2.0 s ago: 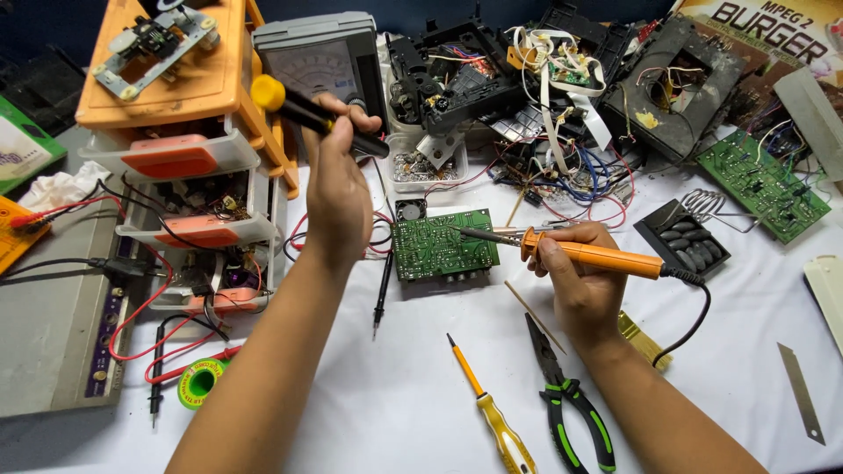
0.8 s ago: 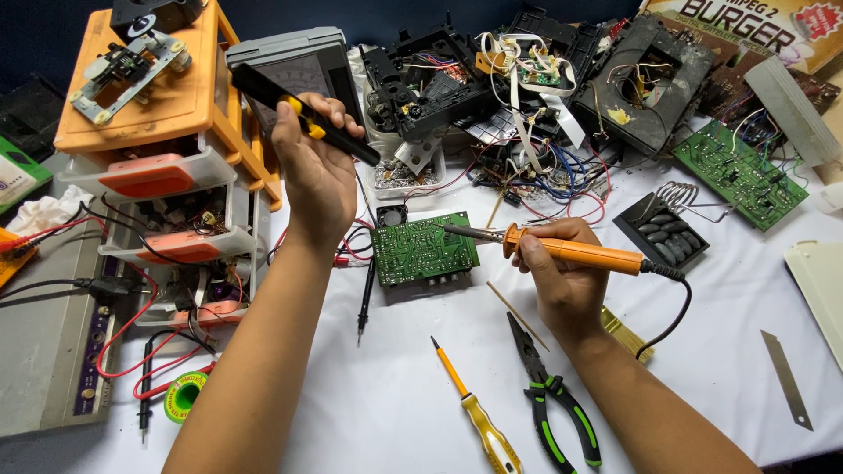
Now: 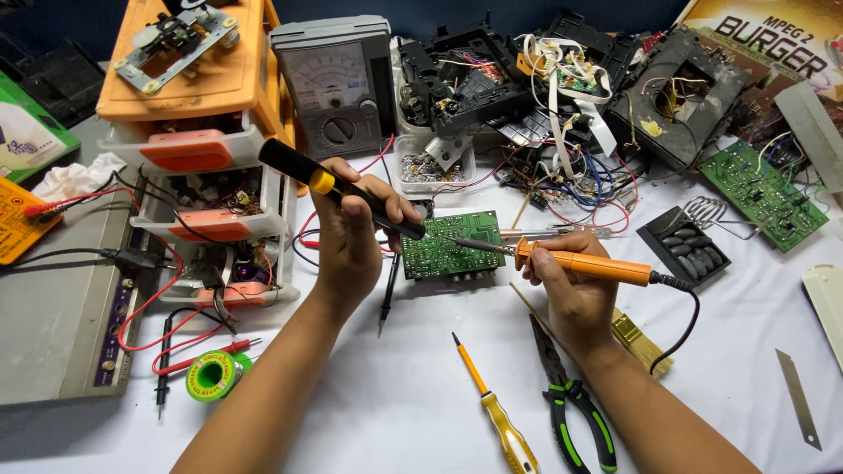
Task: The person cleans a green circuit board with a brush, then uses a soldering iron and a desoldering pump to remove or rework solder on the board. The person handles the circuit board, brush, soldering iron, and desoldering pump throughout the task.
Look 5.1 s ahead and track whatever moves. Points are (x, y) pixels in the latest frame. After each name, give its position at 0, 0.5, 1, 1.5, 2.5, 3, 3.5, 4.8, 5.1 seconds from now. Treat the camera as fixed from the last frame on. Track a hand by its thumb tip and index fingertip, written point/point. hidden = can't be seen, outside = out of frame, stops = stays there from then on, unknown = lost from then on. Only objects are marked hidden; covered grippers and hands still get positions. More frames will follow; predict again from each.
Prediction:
black and yellow desoldering pump: (348, 192) (365, 202) (369, 200) (370, 199) (369, 200) (369, 200) (369, 198) (364, 211) (368, 214)
left hand: (344, 205)/(362, 180) (372, 215)/(380, 193) (378, 212)/(386, 192) (379, 212)/(386, 192) (377, 212)/(385, 194) (378, 212)/(385, 193) (376, 211)/(384, 193) (370, 222)/(380, 203) (373, 227)/(384, 209)

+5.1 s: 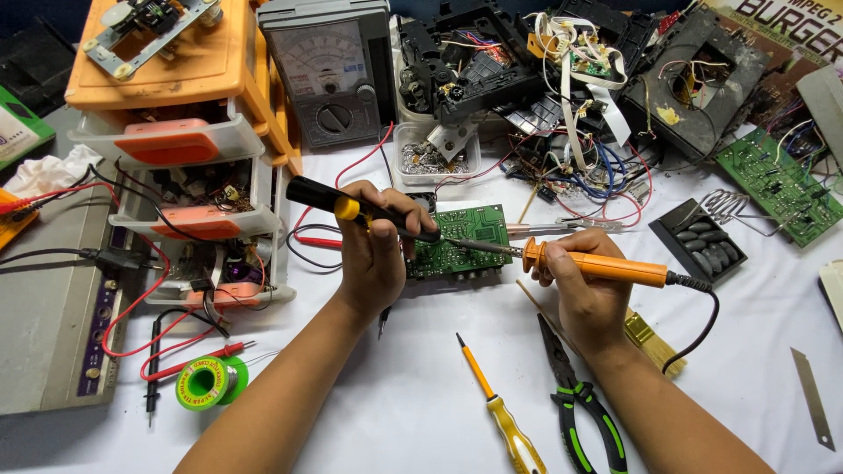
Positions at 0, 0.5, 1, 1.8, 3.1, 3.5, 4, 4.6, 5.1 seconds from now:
orange soldering iron: (570, 262) (569, 262) (567, 259) (564, 259) (598, 250) (587, 252) stops
black and yellow desoldering pump: (367, 211) (374, 216) (342, 157) (384, 101) (388, 182) (385, 187) (401, 200) stops
left hand: (374, 226)/(385, 204) (381, 225)/(390, 207) (356, 163)/(356, 145) (368, 92)/(395, 107) (395, 199)/(404, 161) (394, 201)/(417, 178) (417, 215)/(427, 197) stops
right hand: (556, 247)/(550, 251) (556, 246)/(551, 251) (554, 245)/(549, 248) (549, 248)/(550, 253) (583, 233)/(578, 239) (573, 236)/(568, 243) stops

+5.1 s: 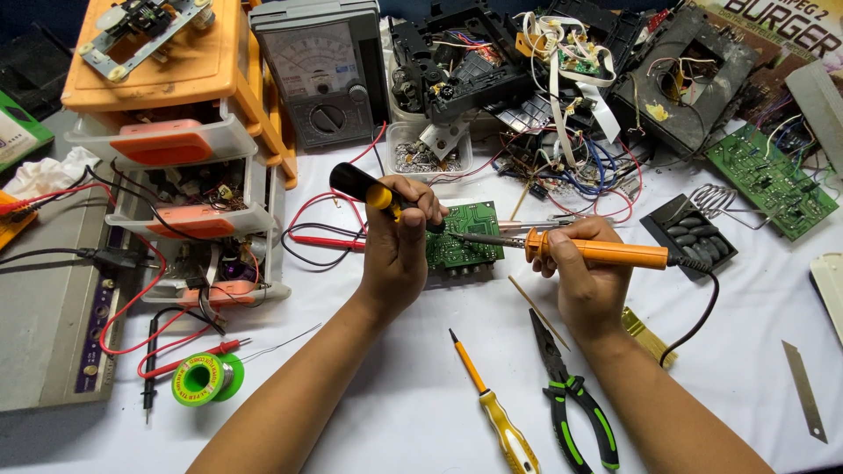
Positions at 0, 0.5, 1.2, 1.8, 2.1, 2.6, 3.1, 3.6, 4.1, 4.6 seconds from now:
orange soldering iron: (569, 248) (568, 248) (569, 247) (569, 246) (571, 244) (575, 245) (575, 245) (575, 245) (583, 247) (802, 208)
black and yellow desoldering pump: (393, 201) (391, 200) (393, 205) (335, 163) (295, 148) (346, 98) (360, 94) (366, 109) (317, 102) (246, 323)
left hand: (409, 214)/(420, 195) (407, 212)/(418, 195) (409, 218)/(421, 201) (344, 169)/(341, 144) (182, 169)/(306, 159) (331, 88)/(355, 103) (384, 89)/(383, 85) (326, 84)/(375, 121) (341, 101)/(329, 79) (251, 341)/(254, 307)
right hand: (556, 231)/(552, 239) (557, 230)/(552, 237) (556, 230)/(552, 237) (556, 228)/(552, 235) (555, 230)/(559, 239) (555, 233)/(557, 241) (554, 233)/(555, 242) (554, 232)/(556, 242) (559, 231)/(552, 236) (764, 181)/(773, 188)

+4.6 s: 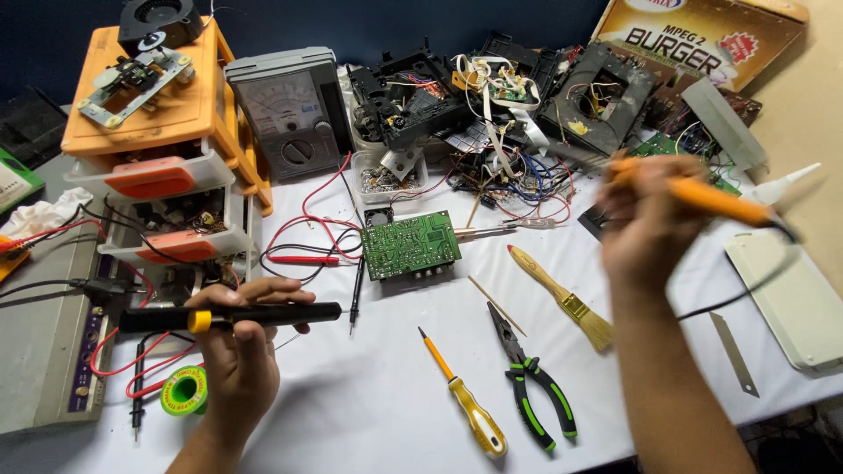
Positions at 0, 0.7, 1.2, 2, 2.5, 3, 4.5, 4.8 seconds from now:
orange soldering iron: (665, 183) (768, 182) (731, 203) (720, 213) stops
black and yellow desoldering pump: (232, 316) (207, 329) (208, 334) (340, 386) (196, 205) (319, 101) (346, 409) (344, 408)
left hand: (237, 328)/(238, 305) (210, 334)/(211, 318) (218, 337)/(216, 324) (337, 397)/(357, 385) (244, 205)/(234, 211) (333, 86)/(332, 89) (346, 416)/(357, 387) (324, 301)/(342, 274)
right hand: (645, 168)/(653, 173) (752, 163)/(756, 175) (721, 180)/(727, 195) (604, 307)/(606, 295) (557, 311)/(558, 301) (573, 314)/(574, 304) (499, 381)/(511, 326) (466, 359)/(469, 345)

